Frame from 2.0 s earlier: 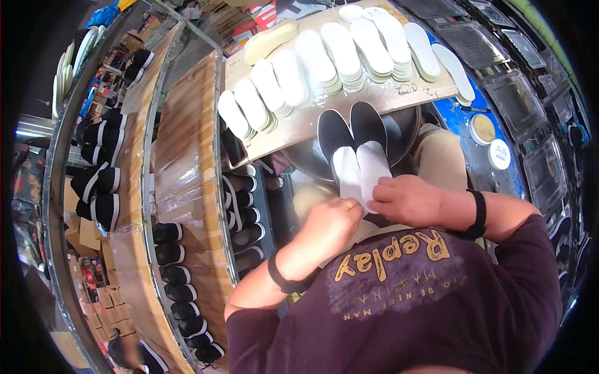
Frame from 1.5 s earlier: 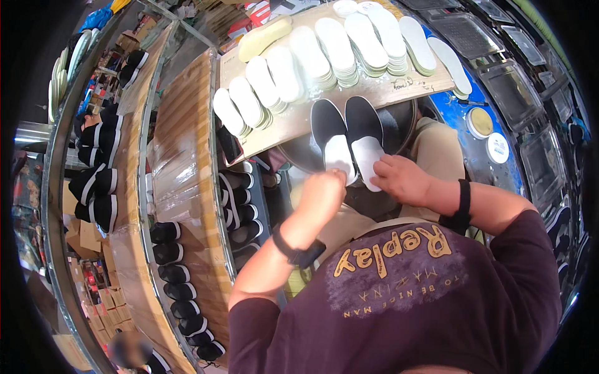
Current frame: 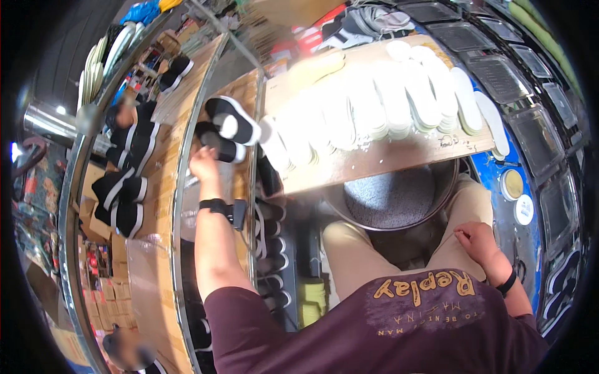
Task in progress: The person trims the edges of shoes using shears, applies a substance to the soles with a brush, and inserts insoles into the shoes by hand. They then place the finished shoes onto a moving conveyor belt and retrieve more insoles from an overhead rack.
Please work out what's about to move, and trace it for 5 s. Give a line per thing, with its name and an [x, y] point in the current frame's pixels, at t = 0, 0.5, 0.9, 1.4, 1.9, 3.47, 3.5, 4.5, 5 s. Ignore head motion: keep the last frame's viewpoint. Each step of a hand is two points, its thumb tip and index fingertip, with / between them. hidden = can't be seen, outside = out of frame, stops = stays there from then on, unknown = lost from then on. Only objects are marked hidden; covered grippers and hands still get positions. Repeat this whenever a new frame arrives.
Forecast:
pair of black slip-on shoes: [226, 130] [223, 158] stops
pair of black slip-on shoes: hidden [565, 277] [565, 277] [564, 260] [426, 202] [409, 190] [407, 190] [380, 237] [372, 208]
black-handled shears: [518, 266] [518, 266] [518, 266] [518, 266] [518, 266] [511, 245] [510, 241] [432, 209] [509, 246]
left hand: [213, 148]/[210, 143] [358, 203]/[361, 198] [372, 237]/[381, 223] [373, 234]/[379, 222] [407, 246]/[404, 227] [397, 199]/[392, 207] [394, 201]/[392, 209] [380, 230]/[390, 226] [364, 212]/[375, 210]
right hand: [461, 234]/[461, 232] [504, 223]/[503, 222] [549, 258]/[554, 252] [557, 259]/[563, 263] [437, 238]/[441, 228] [508, 269]/[514, 259] [506, 260]/[513, 251] [427, 225]/[442, 219] [506, 259]/[512, 255]

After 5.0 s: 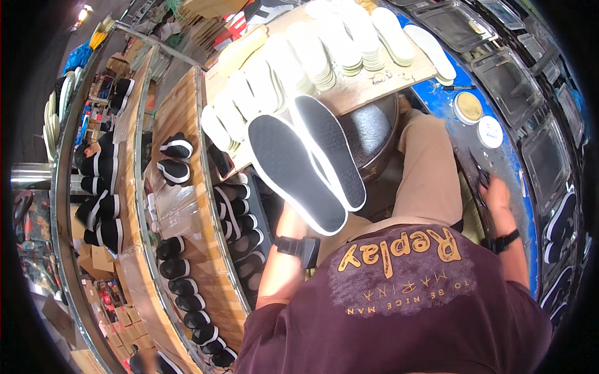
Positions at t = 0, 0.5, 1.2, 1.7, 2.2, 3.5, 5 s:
pair of black slip-on shoes: [309, 164] [352, 138] [350, 139] [350, 139] [350, 139] [347, 139] [180, 143]
white and green insole: hidden [332, 29] [333, 32] [268, 96] [344, 169] hidden hidden
white and green insole: hidden [363, 28] [356, 24] [364, 25] [370, 153] [368, 149] hidden
left hand: [300, 169]/[313, 165] [342, 142]/[340, 138] [350, 62]/[344, 59] [226, 141]/[226, 132] [352, 203]/[346, 201] [355, 147]/[351, 147] [183, 153]/[175, 159]
right hand: [482, 187]/[489, 181] [467, 141]/[469, 135] [367, 54]/[367, 51] [410, 41]/[406, 34] [407, 182]/[395, 170] [396, 148]/[394, 144] [418, 139]/[417, 137]

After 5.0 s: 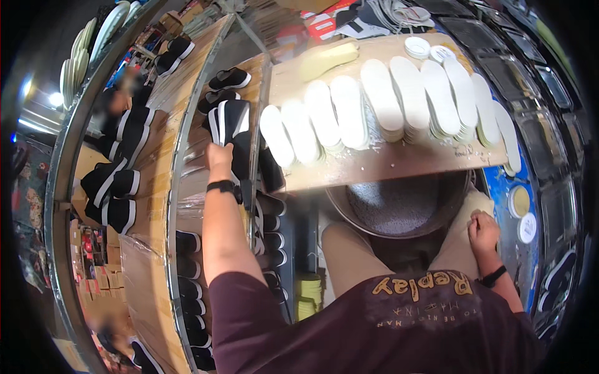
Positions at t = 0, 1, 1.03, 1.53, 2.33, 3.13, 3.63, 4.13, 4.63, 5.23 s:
pair of black slip-on shoes: [232, 133] [412, 210] [411, 210] [415, 207] [408, 204] [412, 206] [419, 212] [415, 212] [414, 214] [416, 220]
round yellow sponge: [520, 201] [520, 201] [520, 201] [520, 201] [516, 193] [470, 180] [422, 169] [418, 162] [407, 176] [402, 163]
left hand: [232, 146]/[219, 148] [392, 226]/[373, 211] [393, 226]/[373, 214] [416, 230]/[379, 214] [401, 229]/[377, 217] [410, 230]/[377, 215] [418, 232]/[394, 218] [413, 233]/[394, 219] stops
right hand: [477, 221]/[477, 219] [433, 243]/[434, 221] [433, 243]/[434, 221] [476, 222]/[478, 209] [511, 203]/[511, 197] [516, 192]/[515, 188] [421, 187]/[415, 180] [416, 173]/[416, 171] [415, 189]/[411, 187] [407, 178]/[403, 176]

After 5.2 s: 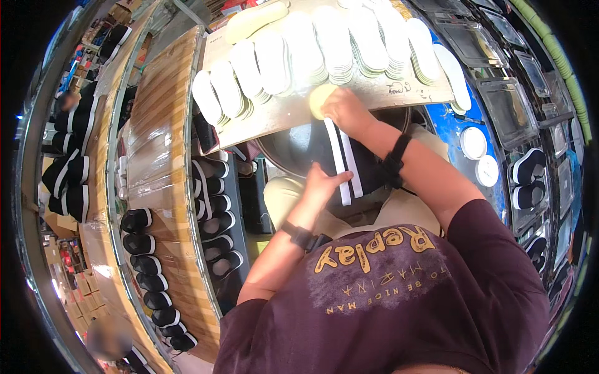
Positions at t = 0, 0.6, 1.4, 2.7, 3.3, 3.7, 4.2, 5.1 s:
pair of black slip-on shoes: [343, 154] [344, 153] [343, 147] [302, 148] [148, 78] stops
pair of black slip-on shoes: [529, 180] [529, 180] [529, 180] [529, 180] [529, 180] [529, 180] [529, 133] [357, 156]
round yellow sponge: [324, 101] [329, 128] [452, 127] [474, 138] stops
left hand: [351, 174]/[329, 166] [352, 174]/[328, 166] [349, 175]/[325, 165] [313, 160]/[301, 162] [149, 103]/[147, 98] [295, 120]/[300, 121] [319, 172]/[324, 169] [310, 173]/[308, 177]
right hand: [331, 116]/[326, 114] [333, 139]/[330, 138] [461, 140]/[460, 136] [342, 199]/[334, 191] [422, 188]/[420, 184] [471, 171]/[472, 161] [502, 124]/[510, 127] [371, 188]/[367, 180]

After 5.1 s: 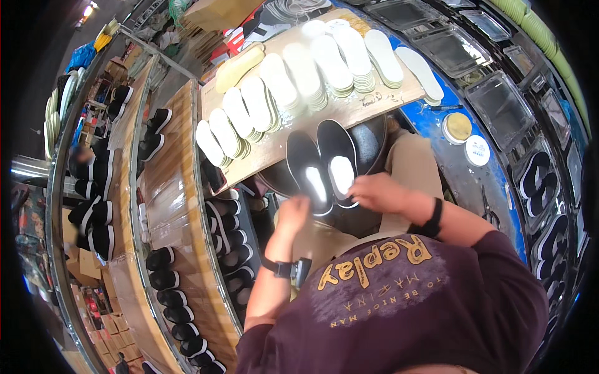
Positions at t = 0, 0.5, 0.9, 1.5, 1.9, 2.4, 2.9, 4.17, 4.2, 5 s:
pair of black slip-on shoes: [322, 166] [326, 161] [286, 183] [302, 201] [305, 203] [324, 158] [329, 160] stops
black-handled shears: [489, 209] [486, 216] [456, 171] [327, 177] [349, 162] [474, 199] hidden hidden hidden hidden
white and green insole: hidden hidden hidden hidden hidden [252, 103] [279, 76] [284, 199] [293, 198] [318, 181]
white and green insole: hidden hidden hidden hidden hidden [277, 86] [277, 86] [374, 162] [366, 166] [350, 172]
left hand: [305, 195]/[306, 199] [316, 170]/[317, 180] [286, 186]/[296, 183] [302, 201]/[309, 200] [303, 188]/[317, 187] [323, 167]/[318, 172] [286, 107]/[282, 97] [257, 221]/[253, 223] [277, 223]/[271, 223] [325, 200]/[325, 198]
right hand: [360, 197]/[354, 190] [488, 230]/[499, 214] [463, 185]/[466, 172] [332, 191]/[348, 173] [352, 177]/[371, 167] [481, 213]/[485, 206] [346, 108]/[346, 104] [408, 158]/[402, 153] [398, 169]/[392, 160] [357, 195]/[359, 192]

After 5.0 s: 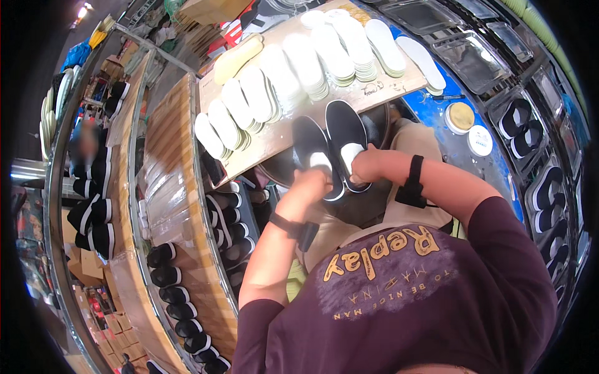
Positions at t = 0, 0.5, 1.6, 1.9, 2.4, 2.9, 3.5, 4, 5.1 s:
pair of black slip-on shoes: [332, 150] [344, 152] [459, 38] stops
pair of black slip-on shoes: [520, 126] [520, 126] [524, 108] [511, 89] [345, 149] [344, 149] [302, 178] [302, 194] [297, 176]
black-handled shears: hidden [491, 201] [491, 201] [491, 201] [491, 201] [491, 201] [397, 169] [365, 179] [365, 183]
white and green insole: [321, 166] [330, 156] [455, 32] [455, 32] hidden hidden hidden hidden hidden
white and green insole: [353, 157] [365, 145] [474, 46] [474, 46] hidden hidden hidden hidden hidden
left hand: [329, 186]/[328, 184] [294, 170]/[295, 165] [331, 178]/[333, 177] [330, 187]/[331, 185] [325, 188]/[324, 185] [347, 150]/[338, 161] [292, 191]/[289, 184] [289, 212]/[287, 203] [298, 179]/[302, 178]
right hand: [360, 181]/[363, 177] [351, 194]/[358, 179] [503, 119]/[509, 122] [483, 126]/[497, 127] [353, 193]/[354, 183] [494, 211]/[497, 201] [400, 184]/[408, 161] [369, 196]/[385, 180] [373, 198]/[385, 181]

